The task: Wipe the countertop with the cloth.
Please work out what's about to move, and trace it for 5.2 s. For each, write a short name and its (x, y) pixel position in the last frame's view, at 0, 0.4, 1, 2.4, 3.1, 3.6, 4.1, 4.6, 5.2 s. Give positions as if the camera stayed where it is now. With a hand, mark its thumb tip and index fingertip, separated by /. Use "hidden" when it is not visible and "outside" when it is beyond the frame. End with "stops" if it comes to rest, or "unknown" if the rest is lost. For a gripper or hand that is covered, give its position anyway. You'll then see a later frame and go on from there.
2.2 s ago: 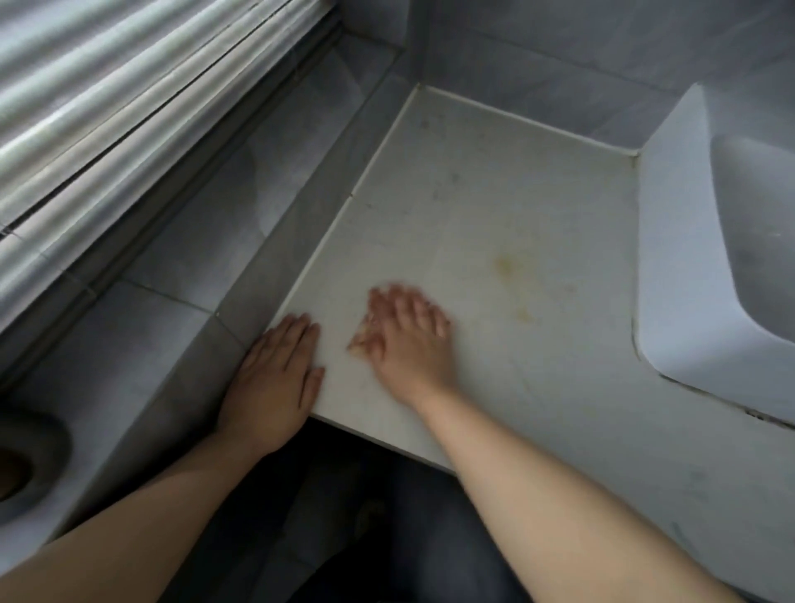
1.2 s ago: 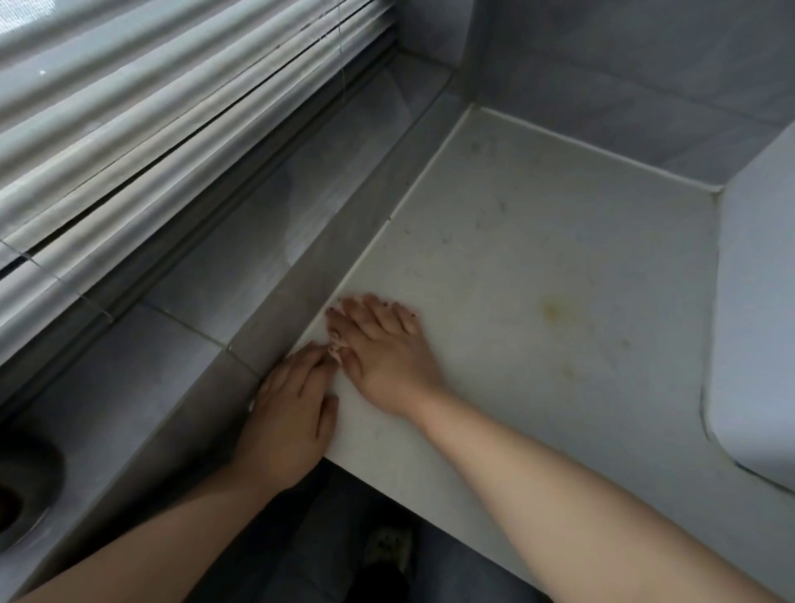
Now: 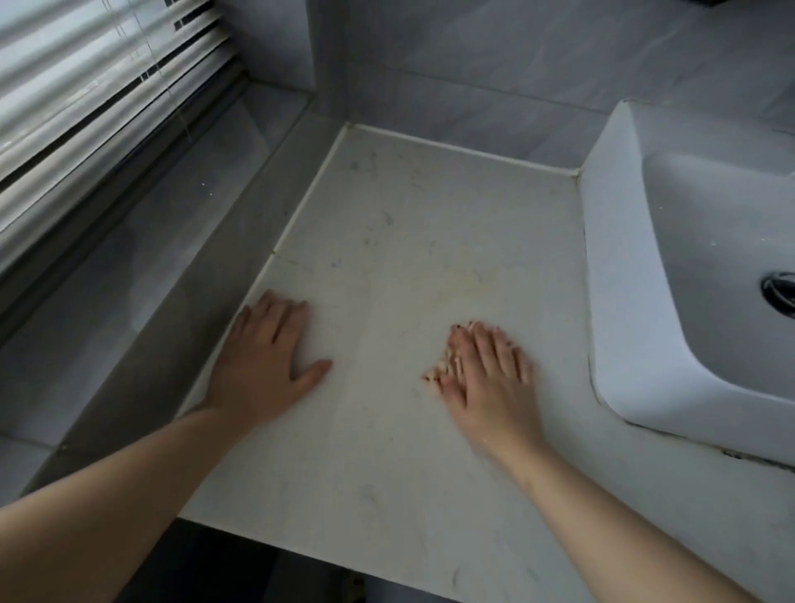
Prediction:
pink patterned cloth: (466, 358) (434, 278) (356, 321) (433, 394) (518, 360) (479, 329) (306, 253) (307, 246) (437, 264)
left hand: (329, 356)/(294, 319) (325, 347)/(284, 319) (328, 358)/(285, 317) (263, 430)/(258, 382) (332, 402)/(319, 332) (316, 354)/(277, 320) (267, 347)/(268, 335) (262, 346)/(263, 328) (304, 344)/(284, 327)
right hand: (454, 368)/(469, 340) (391, 294)/(408, 264) (350, 332)/(349, 302) (372, 432)/(386, 380) (493, 367)/(501, 330) (435, 346)/(445, 318) (287, 258)/(289, 227) (276, 263)/(283, 233) (408, 272)/(424, 246)

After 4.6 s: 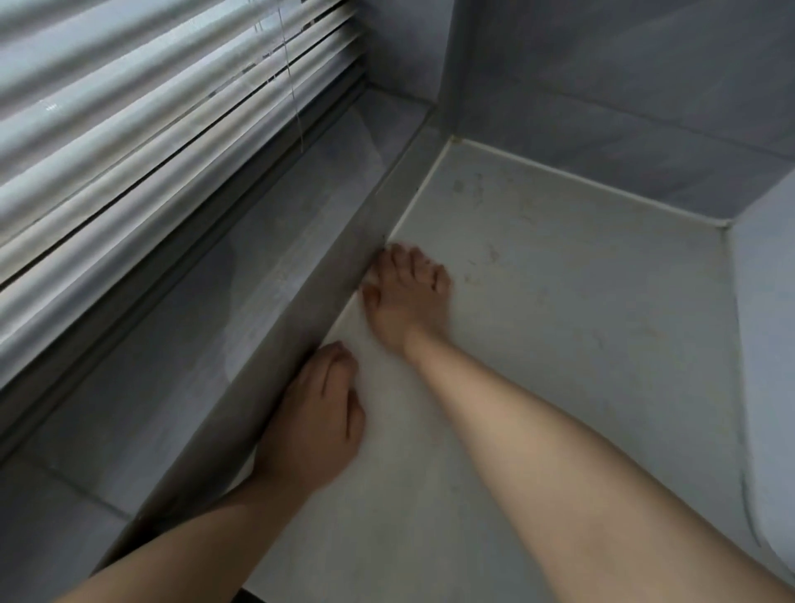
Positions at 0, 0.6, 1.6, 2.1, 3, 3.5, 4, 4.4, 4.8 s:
pink patterned cloth: (400, 274) (547, 316) (663, 299) (641, 304) (401, 274) (481, 309) (529, 277) (501, 232) (434, 208)
left hand: (345, 389)/(345, 364) (391, 395)/(364, 362) (441, 333)/(407, 284) (431, 335)/(395, 301) (385, 321)/(374, 317) (446, 315)/(428, 285) (462, 281)/(432, 232) (431, 275)/(407, 260) (412, 273)/(405, 261)
right hand: (365, 290)/(375, 255) (511, 320)/(531, 291) (613, 291)/(644, 272) (606, 297)/(633, 279) (389, 292)/(375, 257) (467, 333)/(458, 301) (505, 288)/(502, 262) (471, 230)/(482, 201) (414, 221)/(416, 186)

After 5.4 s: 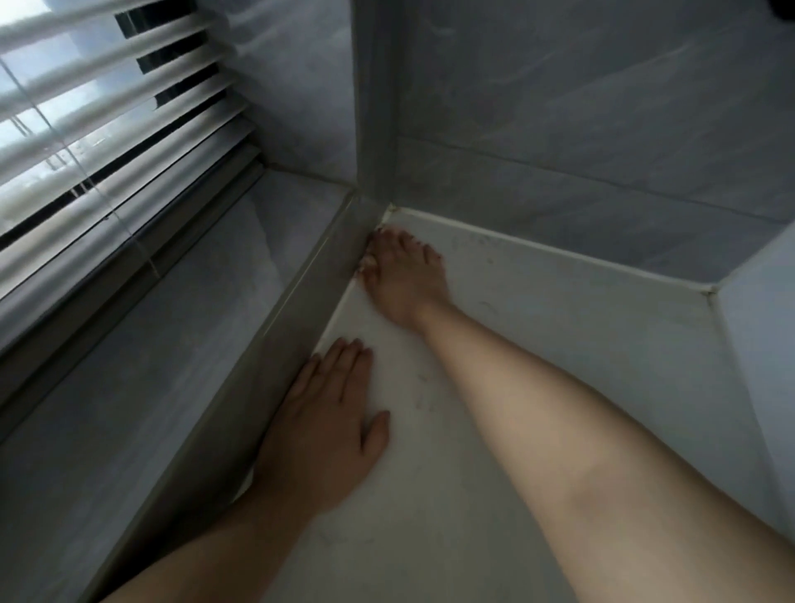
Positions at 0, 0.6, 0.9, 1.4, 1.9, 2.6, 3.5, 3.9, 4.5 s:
pink patterned cloth: (390, 256) (608, 287) (428, 282) (604, 287) (679, 365) (491, 377) outside outside outside
left hand: (375, 410)/(354, 360) (376, 411)/(352, 363) (376, 410)/(353, 360) (376, 410)/(353, 360) (378, 410)/(354, 359) (377, 431)/(351, 383) outside/(505, 592) outside outside
right hand: (369, 257)/(383, 225) (589, 289)/(613, 271) (399, 285)/(419, 251) (579, 287)/(598, 264) (652, 362)/(682, 336) (451, 397)/(462, 352) outside/(593, 577) outside outside

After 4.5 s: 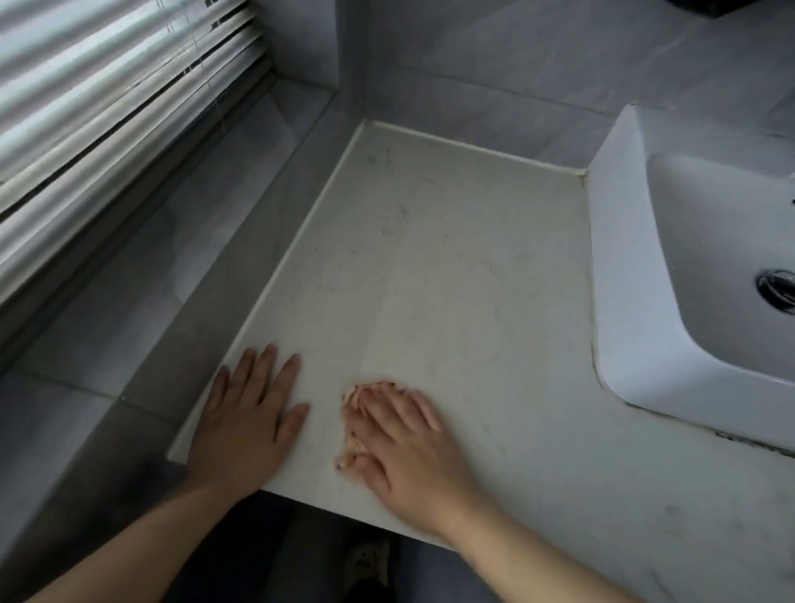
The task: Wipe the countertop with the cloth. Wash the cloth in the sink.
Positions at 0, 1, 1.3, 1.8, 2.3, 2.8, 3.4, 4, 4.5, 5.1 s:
pink patterned cloth: (373, 423) (380, 452) (558, 417) (624, 445) outside outside outside outside outside outside
left hand: (306, 399)/(286, 350) (301, 401)/(291, 366) (395, 430)/(382, 391) (559, 450)/(532, 418) outside outside outside outside outside outside
right hand: (358, 459)/(352, 412) (361, 488)/(353, 439) (513, 433)/(524, 400) (606, 472)/(605, 427) (792, 437)/outside outside outside outside outside outside

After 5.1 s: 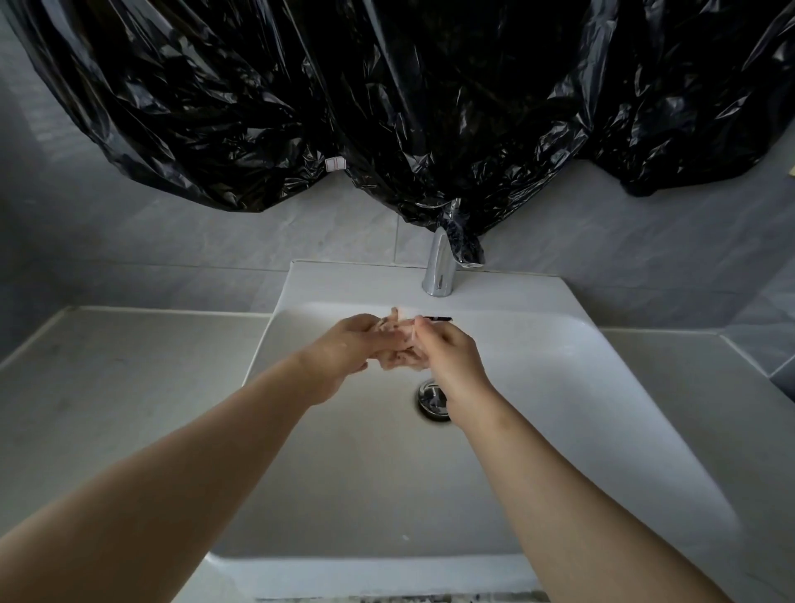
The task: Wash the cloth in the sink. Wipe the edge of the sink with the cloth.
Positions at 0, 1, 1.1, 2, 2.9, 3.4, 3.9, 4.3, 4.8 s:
pink patterned cloth: (400, 343) (383, 358) (381, 363) (328, 276) (392, 282) (394, 280) (394, 279) (395, 281) (449, 312)
left hand: (408, 335)/(401, 339) (368, 313)/(369, 333) (367, 317)/(370, 337) (302, 328)/(293, 317) (298, 325)/(281, 315) (298, 325)/(281, 315) (298, 323)/(282, 311) (306, 317)/(309, 272) (352, 336)/(354, 285)
right hand: (415, 318)/(406, 341) (398, 323)/(408, 337) (398, 322)/(402, 332) (299, 283)/(292, 270) (370, 281)/(379, 266) (373, 278)/(381, 260) (372, 276)/(379, 258) (377, 277)/(388, 270) (441, 310)/(436, 304)

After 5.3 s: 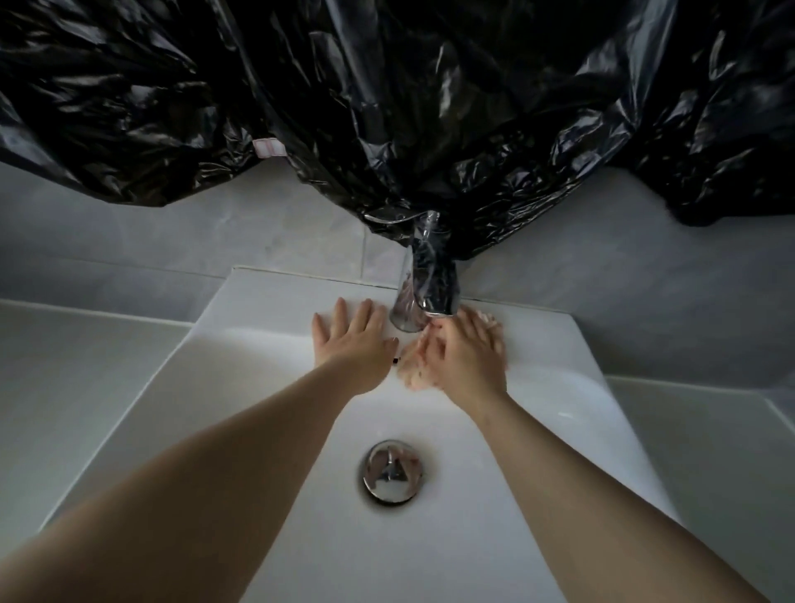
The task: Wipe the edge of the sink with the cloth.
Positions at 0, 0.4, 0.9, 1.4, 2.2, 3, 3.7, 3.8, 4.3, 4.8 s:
pink patterned cloth: (447, 351) (439, 334) (446, 329) (459, 329) (540, 337) (542, 363) (578, 378) (569, 360) (605, 414) (629, 420)
left hand: (390, 330)/(382, 299) (394, 331)/(379, 295) (396, 331)/(379, 297) (401, 336)/(379, 302) (403, 335)/(380, 304) (392, 339)/(381, 311) (544, 352)/(539, 324) (544, 349)/(539, 324) (589, 398)/(552, 353) (614, 438)/(594, 408)
right hand: (433, 331)/(434, 322) (428, 328)/(426, 317) (449, 323)/(454, 311) (449, 328)/(441, 305) (539, 330)/(545, 316) (528, 338)/(532, 321) (584, 339)/(562, 351) (582, 322)/(552, 339) (597, 390)/(581, 371) (615, 422)/(590, 425)

